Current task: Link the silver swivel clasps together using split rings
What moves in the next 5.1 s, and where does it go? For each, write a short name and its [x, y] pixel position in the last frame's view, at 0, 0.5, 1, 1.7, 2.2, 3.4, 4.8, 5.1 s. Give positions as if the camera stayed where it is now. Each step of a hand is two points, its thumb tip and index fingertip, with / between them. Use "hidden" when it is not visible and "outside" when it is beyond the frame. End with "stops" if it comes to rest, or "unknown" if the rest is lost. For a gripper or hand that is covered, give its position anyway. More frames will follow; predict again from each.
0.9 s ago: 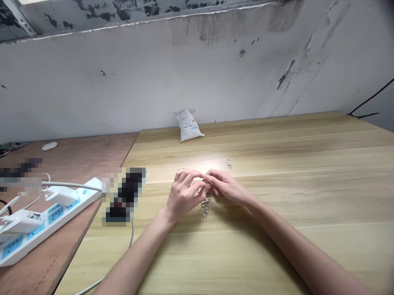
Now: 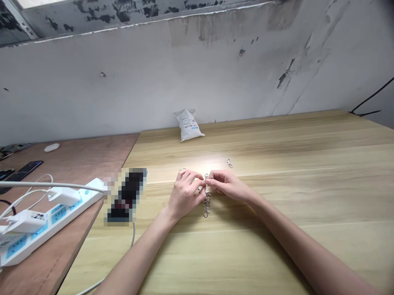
left hand: [203, 185]/[205, 187] [204, 186]/[205, 188] [202, 187]/[203, 190] [203, 184]/[206, 187] [203, 185]/[207, 188] [201, 183]/[203, 185] [197, 179]/[199, 181] [196, 178]/[197, 180]
right hand: [206, 181]/[213, 188] [205, 183]/[218, 189] [203, 185]/[216, 192] [206, 180]/[215, 193] [207, 182]/[209, 184] [203, 183]/[204, 184] [206, 182]/[201, 178] [202, 182]/[201, 184]

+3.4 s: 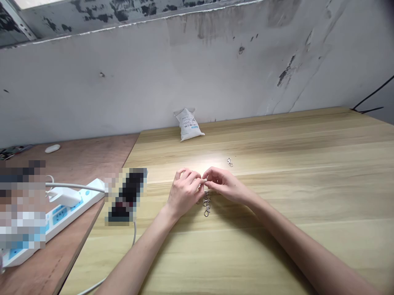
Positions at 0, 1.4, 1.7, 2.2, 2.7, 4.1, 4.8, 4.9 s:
left hand: [201, 182]/[203, 185] [198, 179]/[199, 181] [196, 178]/[197, 179] [199, 178]/[200, 179] [200, 180]/[201, 181] stops
right hand: [203, 183]/[205, 183] [206, 182]/[201, 178] [202, 182]/[201, 183] [201, 180]/[199, 185] [205, 182]/[201, 183] [206, 182]/[206, 187] [205, 181]/[212, 189] [205, 180]/[211, 187]

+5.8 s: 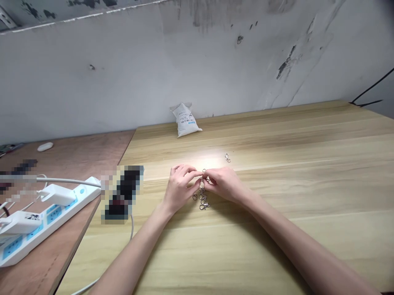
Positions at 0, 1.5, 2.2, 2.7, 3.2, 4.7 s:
left hand: [200, 178]/[203, 176] [203, 185]/[205, 188] [203, 185]/[205, 185] [200, 182]/[200, 184] [199, 181]/[201, 182] [198, 179]/[200, 181]

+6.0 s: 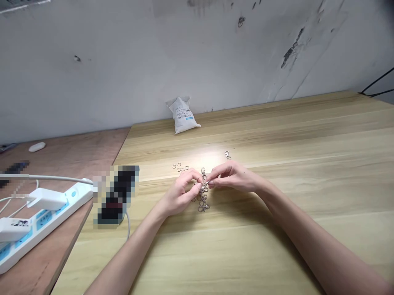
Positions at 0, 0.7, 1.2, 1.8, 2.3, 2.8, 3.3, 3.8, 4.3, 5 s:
left hand: [200, 185]/[203, 187] [198, 184]/[201, 188] [197, 180]/[200, 181] [199, 180]/[203, 185] [196, 181]/[202, 182] [197, 181]/[202, 183] [196, 184]/[202, 183] [195, 181]/[197, 181] [195, 182]/[199, 185] [198, 181]/[201, 182]
right hand: [211, 184]/[205, 183] [205, 181]/[204, 187] [201, 182]/[200, 183] [204, 182]/[203, 182] [201, 178]/[200, 182] [201, 177]/[199, 178] [202, 181]/[201, 183] [203, 180]/[201, 181] [202, 181]/[202, 180] [199, 178]/[200, 179]

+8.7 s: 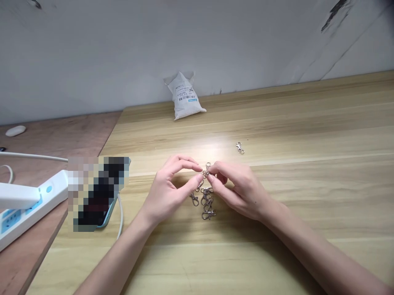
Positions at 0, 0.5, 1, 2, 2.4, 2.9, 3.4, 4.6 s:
left hand: [201, 176]/[203, 172] [200, 175]/[201, 176] [194, 175]/[197, 177] [197, 175]/[198, 178] [196, 174]/[196, 176] [194, 174]/[199, 173] [198, 174]/[204, 173] [195, 171]/[199, 172]
right hand: [211, 177]/[211, 184] [208, 176]/[207, 181] [206, 176]/[211, 185] [205, 178]/[210, 191] [201, 179]/[206, 188] [198, 178]/[206, 191] [202, 180]/[208, 198] [204, 176]/[208, 186]

